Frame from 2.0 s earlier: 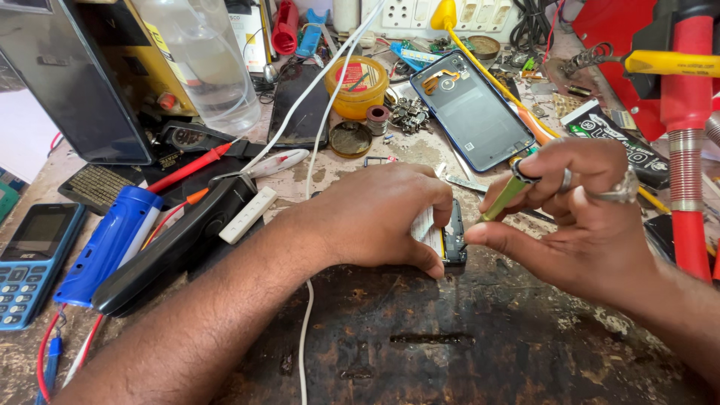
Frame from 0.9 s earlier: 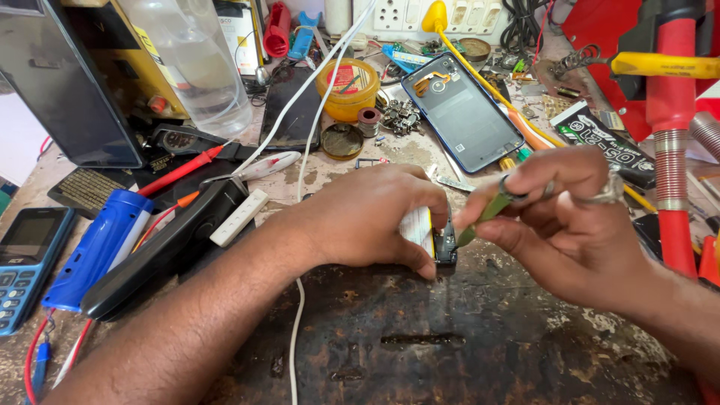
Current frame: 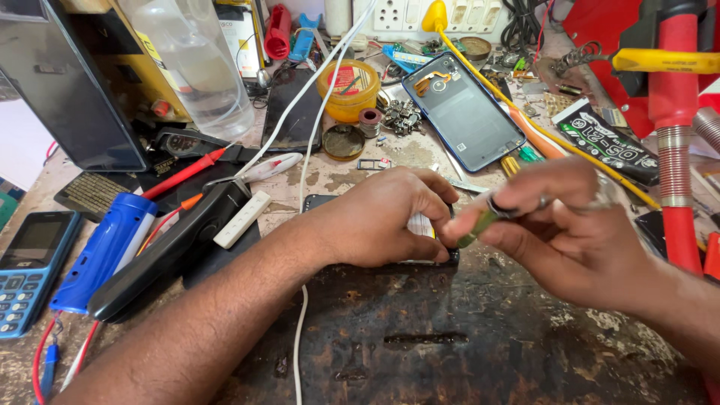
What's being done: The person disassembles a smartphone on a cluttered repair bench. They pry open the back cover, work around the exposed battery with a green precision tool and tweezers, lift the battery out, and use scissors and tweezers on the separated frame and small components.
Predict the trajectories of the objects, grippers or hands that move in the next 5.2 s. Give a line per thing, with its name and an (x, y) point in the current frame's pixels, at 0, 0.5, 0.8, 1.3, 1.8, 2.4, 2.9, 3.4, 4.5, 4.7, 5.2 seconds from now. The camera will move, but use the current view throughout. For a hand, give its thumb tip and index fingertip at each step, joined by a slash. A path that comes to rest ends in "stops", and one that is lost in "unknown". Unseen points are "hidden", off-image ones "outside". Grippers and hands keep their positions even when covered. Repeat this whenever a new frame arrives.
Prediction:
green precision screwdriver: (480, 224) (488, 207) (487, 212) (484, 204) (474, 205) (525, 142) (495, 155) (462, 206) (469, 215) (470, 217) (477, 222)
opened smartphone with exposed battery: (416, 231) (416, 230) (372, 228) (413, 230) (414, 230) (377, 231) (377, 231) (377, 231) (411, 228) stops
left hand: (438, 265)/(444, 247) (437, 262)/(445, 249) (448, 263)/(447, 248) (435, 260)/(448, 246) (436, 261)/(441, 249) (456, 254)/(443, 245) (403, 168)/(395, 161) (411, 179)/(407, 173) (424, 269)/(435, 240) (421, 267)/(436, 249) (425, 268)/(435, 253)
right hand: (491, 240)/(503, 198) (489, 223)/(505, 177) (488, 234)/(508, 185) (483, 228)/(510, 168) (481, 229)/(502, 165) (520, 163)/(585, 85) (491, 178)/(530, 102) (468, 237)/(492, 166) (464, 252)/(490, 190) (479, 242)/(497, 198) (476, 239)/(489, 192)

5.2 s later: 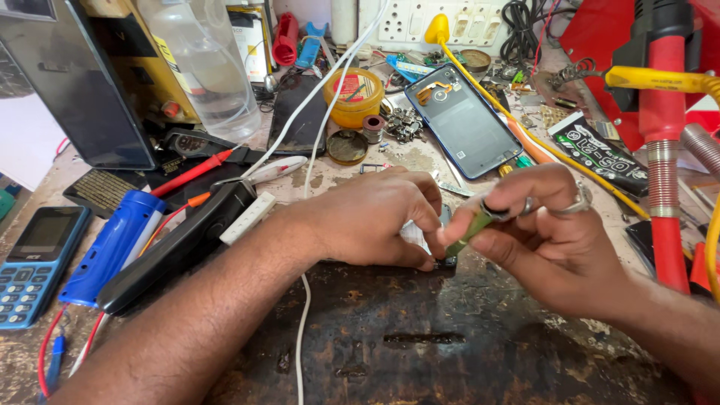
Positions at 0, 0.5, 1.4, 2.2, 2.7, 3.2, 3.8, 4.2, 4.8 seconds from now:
green precision screwdriver: (475, 227) (472, 233) (505, 181) (486, 199) (479, 214) (473, 202) (474, 202) (475, 208) (475, 200)
opened smartphone with exposed battery: (412, 235) (415, 236) (381, 237) stops
left hand: (423, 273)/(433, 258) (424, 269)/(432, 256) (426, 265)/(422, 261) (401, 190)/(399, 189) (411, 182)/(413, 178) (414, 174)/(415, 168) (428, 188)/(426, 181) (431, 215)/(437, 208) (445, 253)/(437, 242)
right hand: (473, 244)/(487, 198) (473, 249)/(495, 205) (501, 197)/(544, 135) (464, 230)/(517, 165) (462, 240)/(499, 186) (482, 229)/(499, 172) (465, 235)/(496, 159) (479, 227)/(491, 173) (479, 234)/(499, 165)

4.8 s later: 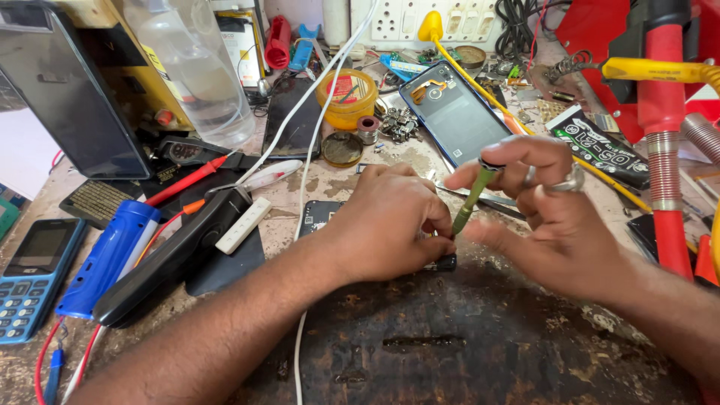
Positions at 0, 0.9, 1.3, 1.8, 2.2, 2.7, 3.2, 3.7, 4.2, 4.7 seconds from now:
green precision screwdriver: (474, 198) (524, 139) (470, 180) (474, 188) (458, 195) (461, 199) (465, 203) (467, 195) (471, 188) (515, 137)
opened smartphone with exposed battery: (377, 235) (388, 242) (388, 242) (388, 242) (389, 252) (391, 252) (390, 250) (392, 249) (392, 249) (382, 237)
left hand: (446, 253)/(438, 241) (421, 182)/(419, 169) (407, 184)/(398, 175) (416, 195)/(413, 189) (426, 235)/(427, 222) (423, 243)/(436, 230) (424, 243)/(434, 235) (438, 245)/(431, 232) (438, 247)/(432, 234) (419, 247)/(427, 239)
right hand: (479, 233)/(497, 162) (520, 153)/(570, 87) (473, 200)/(503, 142) (469, 215)/(502, 154) (465, 218)/(477, 159) (471, 206)/(476, 156) (470, 215)/(489, 167) (470, 209)/(489, 152) (467, 207)/(493, 144) (503, 166)/(558, 97)

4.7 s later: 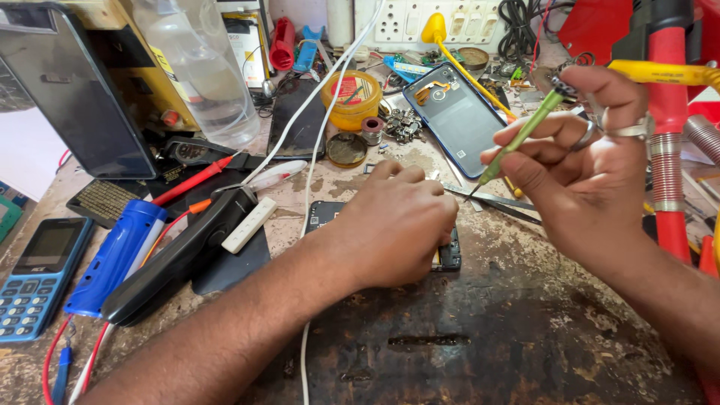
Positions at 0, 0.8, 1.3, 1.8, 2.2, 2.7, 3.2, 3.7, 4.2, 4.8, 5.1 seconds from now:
green precision screwdriver: (518, 138) (467, 179) (456, 190) (470, 179) (466, 190) (470, 182) (475, 177) (471, 179) (560, 111) (556, 146) (580, 177)
opened smartphone with exposed battery: (382, 239) (382, 239) (402, 250) (399, 251) (396, 249) (394, 248) (395, 248) (394, 246) (380, 237) stops
left hand: (421, 248)/(430, 240) (410, 185)/(405, 180) (432, 221)/(428, 212) (432, 230)/(436, 223) (439, 235)/(440, 221) (431, 230)/(437, 222) (439, 236)/(434, 225) (435, 231)/(430, 222) (432, 230)/(428, 221) (411, 177)/(398, 166) (407, 181)/(398, 180)
right hand: (506, 167)/(560, 99) (467, 206)/(493, 140) (457, 222)/(479, 164) (455, 214)/(493, 139) (468, 207)/(486, 151) (464, 202)/(492, 142) (462, 206)/(493, 144) (458, 209)/(489, 141) (545, 122)/(593, 53) (552, 157)/(572, 154) (491, 221)/(514, 195)

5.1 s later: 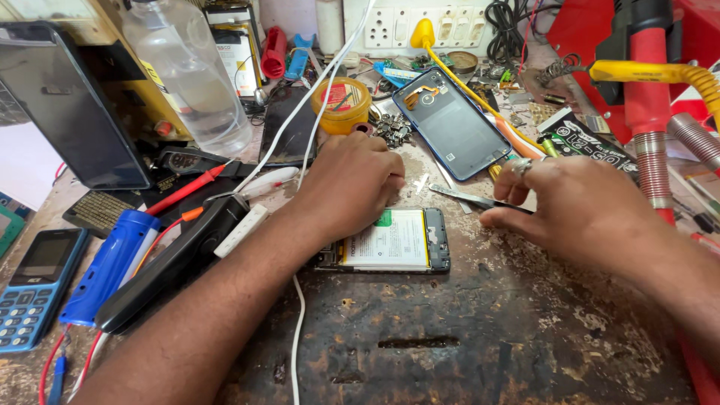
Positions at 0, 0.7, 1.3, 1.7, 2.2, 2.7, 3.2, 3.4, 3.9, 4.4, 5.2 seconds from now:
metal tweezers: (493, 204) (497, 155) (555, 216) (568, 266) (556, 245) (536, 299) (520, 307) (523, 276) (561, 212) (637, 172) (554, 177)
opened smartphone with exposed battery: (375, 241) (403, 240) (418, 238) (424, 232) (422, 233) (418, 232) (411, 237) (409, 244) (377, 250) stops
small black speaker cover module: (436, 240) (436, 240) (436, 240) (436, 240) (436, 240) (440, 231) (441, 233) (446, 222) (456, 198) (459, 174) (495, 193)
left hand: (402, 184)/(393, 183) (416, 286)/(394, 217) (422, 278)/(395, 219) (430, 267)/(398, 220) (428, 269)/(393, 221) (428, 266)/(394, 218) (432, 268)/(398, 222) (430, 274)/(409, 211) (455, 236)/(452, 187) (457, 201)/(449, 177) (454, 191)/(473, 174)
right hand: (486, 222)/(509, 196) (502, 195)/(486, 151) (511, 232)/(510, 216) (509, 271)/(523, 252) (500, 270)/(489, 250) (491, 277)/(512, 274) (484, 272)/(497, 268) (486, 255)/(495, 246) (501, 213)/(525, 200) (591, 153)/(560, 162) (506, 210)/(505, 201)

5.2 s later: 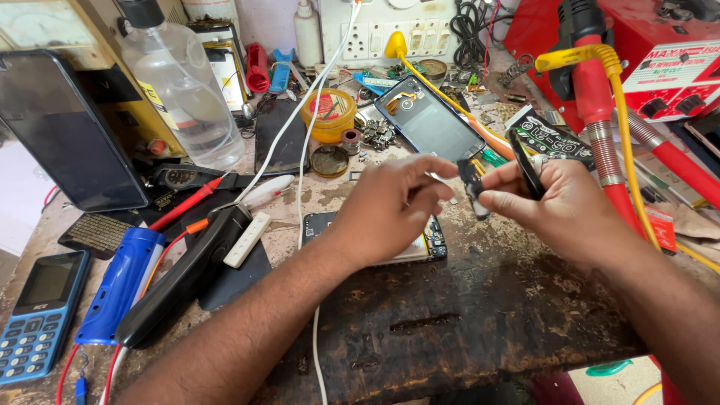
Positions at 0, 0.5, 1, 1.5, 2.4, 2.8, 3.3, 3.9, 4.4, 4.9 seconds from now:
metal tweezers: (526, 166) hidden hidden hidden hidden hidden (556, 215) (545, 233) hidden hidden
opened smartphone with exposed battery: (388, 245) (388, 245) (388, 245) (388, 245) (388, 245) (388, 245) (388, 245) (388, 245) (395, 232) (385, 222)
small black speaker cover module: (474, 187) (476, 207) (476, 207) (476, 207) (476, 207) (476, 207) (476, 207) (476, 207) hidden hidden
left hand: (438, 188)/(453, 171) (400, 162)/(413, 151) (386, 152)/(400, 141) (375, 147)/(388, 136) (374, 149)/(389, 138) (376, 152)/(389, 141) (388, 164)/(396, 151) (392, 235)/(365, 193) (403, 290)/(383, 215) (367, 308)/(375, 224)
right hand: (484, 201)/(482, 193) (465, 321)/(451, 268) (398, 321)/(385, 267) (368, 342)/(353, 290) (349, 360)/(321, 315) (389, 349)/(355, 310) (566, 231)/(556, 201) (520, 235)/(530, 211) (453, 281)/(411, 201) (437, 215)/(430, 204)

